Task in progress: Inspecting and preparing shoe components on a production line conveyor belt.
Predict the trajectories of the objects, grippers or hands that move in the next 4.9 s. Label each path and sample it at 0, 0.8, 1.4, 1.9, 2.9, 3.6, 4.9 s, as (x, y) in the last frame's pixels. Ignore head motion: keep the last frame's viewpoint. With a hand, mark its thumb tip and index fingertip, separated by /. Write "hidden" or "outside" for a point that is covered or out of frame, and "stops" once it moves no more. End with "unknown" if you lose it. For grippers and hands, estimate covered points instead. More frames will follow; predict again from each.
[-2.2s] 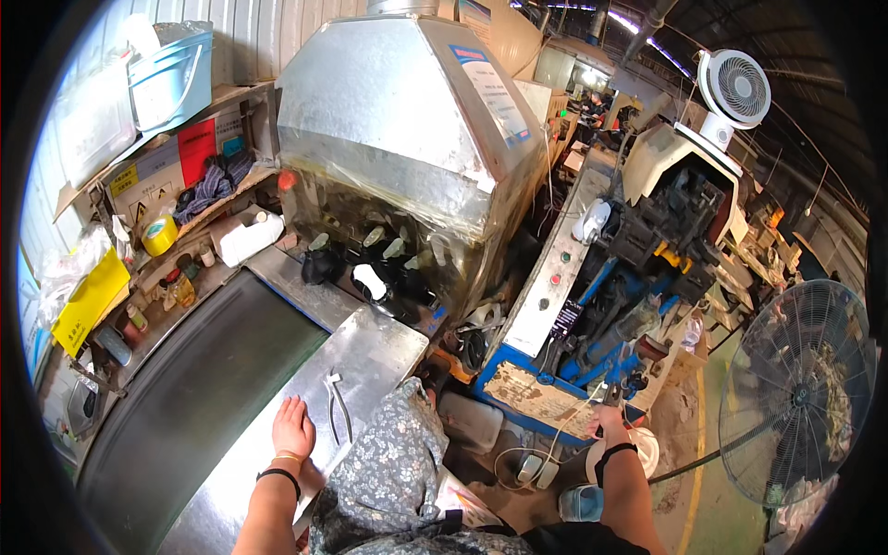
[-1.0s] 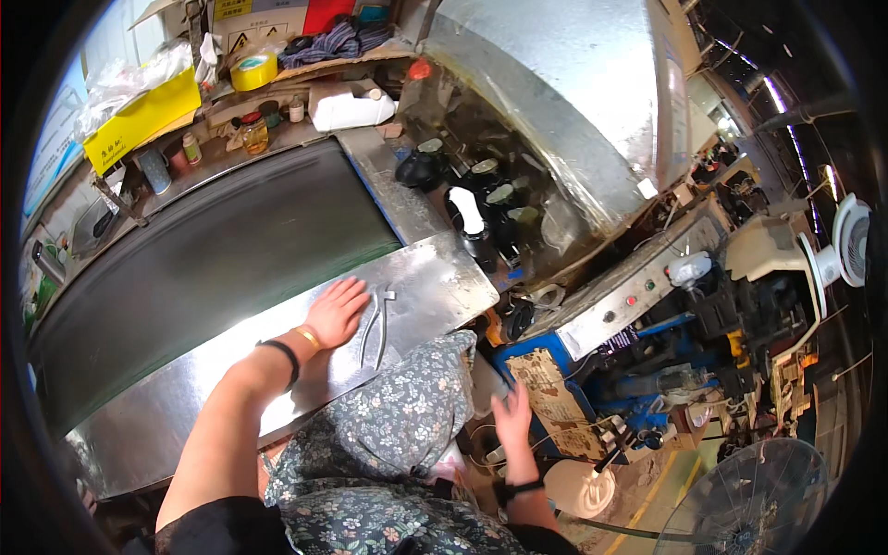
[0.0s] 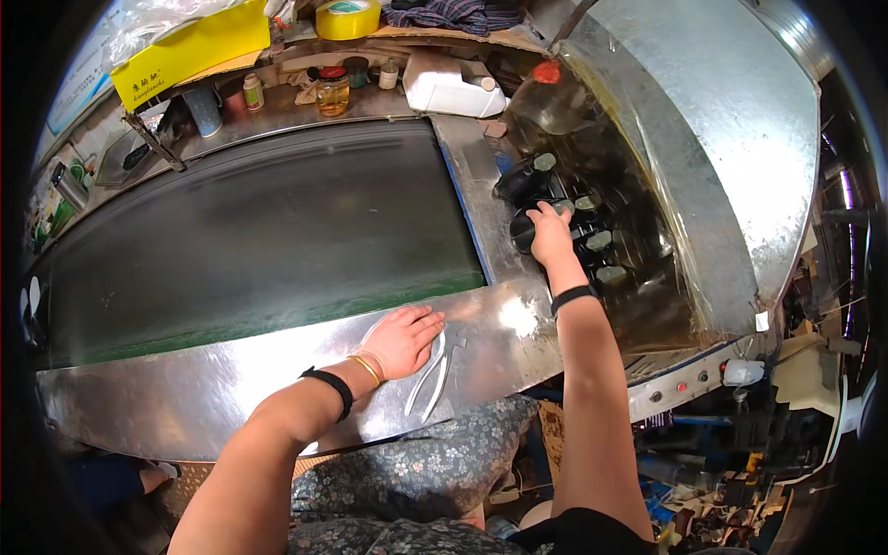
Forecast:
black shoe on a last with white insole: (538, 226) (540, 208) stops
black shoe on a last with white insole: hidden hidden hidden hidden (131, 272) (143, 266) (451, 545)
left hand: (427, 343)/(441, 324) (432, 345)/(445, 321) (378, 382)/(388, 360) (248, 432)/(249, 407) (187, 293)/(183, 285) (165, 262)/(161, 235) (456, 521)/(466, 466)
right hand: (542, 233)/(529, 215) (472, 470)/(470, 461) (452, 470)/(453, 464) (458, 467)/(458, 461) (452, 458)/(451, 455) (444, 460)/(444, 456) (453, 519)/(476, 487)

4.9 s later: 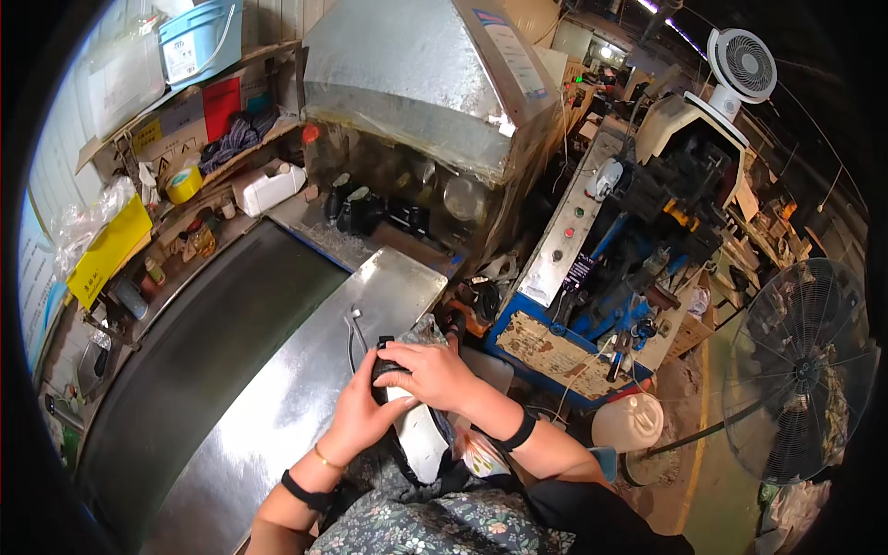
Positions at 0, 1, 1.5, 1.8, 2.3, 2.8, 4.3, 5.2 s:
black shoe on a last with white insole: (413, 416) (432, 425) (426, 414) (397, 413) (403, 423) (406, 434) (431, 262) hidden
left hand: (408, 401)/(374, 350) (421, 385)/(406, 354) (397, 358)/(408, 339) (367, 371)/(357, 387) (352, 358)/(380, 343) (408, 365)/(419, 351) (345, 343)/(339, 325) (346, 338)/(339, 321)
right hand: (385, 384)/(385, 355) (438, 395)/(446, 392) (448, 400)/(443, 383) (402, 407)/(419, 377) (417, 421)/(428, 390) (416, 366)/(400, 362) (452, 259)/(452, 253) (580, 347)/(589, 337)

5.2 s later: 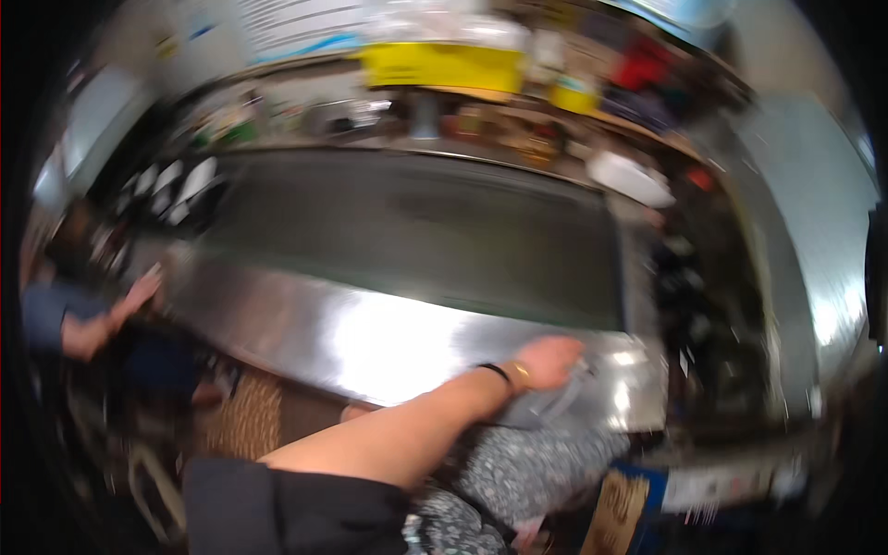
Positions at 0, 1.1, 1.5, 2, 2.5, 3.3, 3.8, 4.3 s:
left hand: (565, 373)/(577, 355) (555, 362)/(566, 352) (555, 361)/(564, 351) (554, 362)/(565, 352) (557, 362)/(565, 353) (550, 354)/(563, 342) stops

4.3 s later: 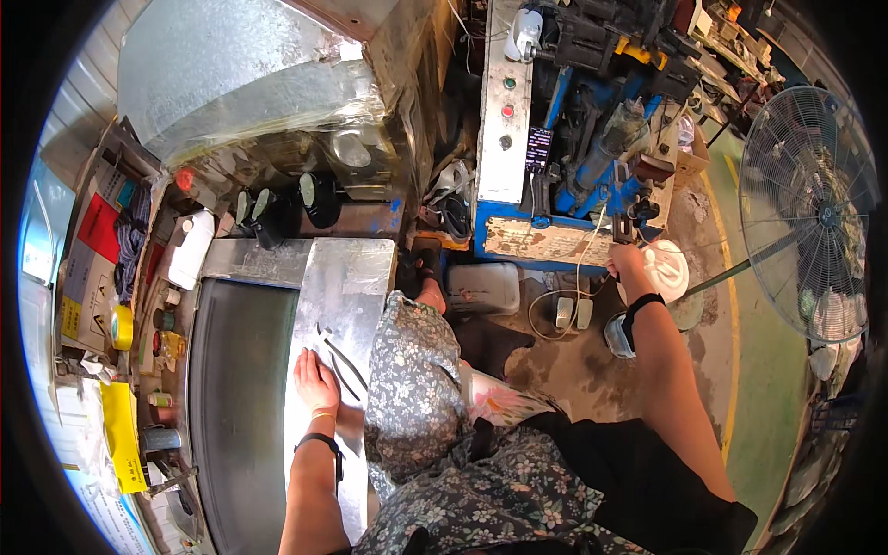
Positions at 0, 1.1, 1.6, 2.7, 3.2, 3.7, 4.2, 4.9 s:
left hand: (320, 368)/(311, 353) (320, 368)/(311, 352) (322, 366)/(314, 354) outside/(478, 554) outside outside outside outside
right hand: (612, 248)/(609, 262) (612, 250)/(611, 258) (610, 247)/(608, 253) (612, 239)/(614, 245) stops

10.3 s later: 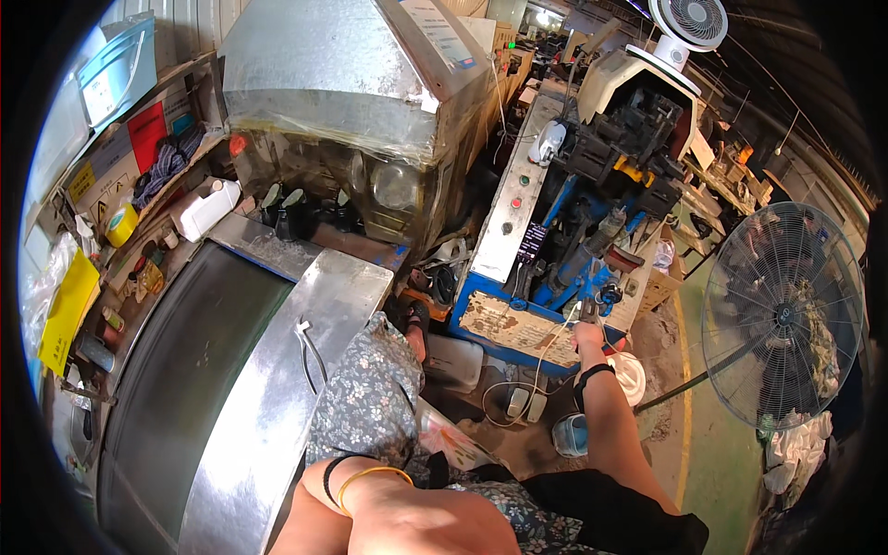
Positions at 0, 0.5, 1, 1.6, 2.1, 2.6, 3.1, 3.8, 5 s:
left hand: outside outside (235, 470)/(220, 462) (227, 492)/(208, 488) (205, 456)/(201, 474) (202, 439)/(195, 456) (207, 466)/(200, 483) (210, 473)/(203, 490) (209, 473)/(201, 491)
right hand: (580, 326)/(579, 334) (579, 326)/(575, 337) (542, 307)/(545, 313) (578, 322)/(582, 328) (581, 336)/(584, 342) stops

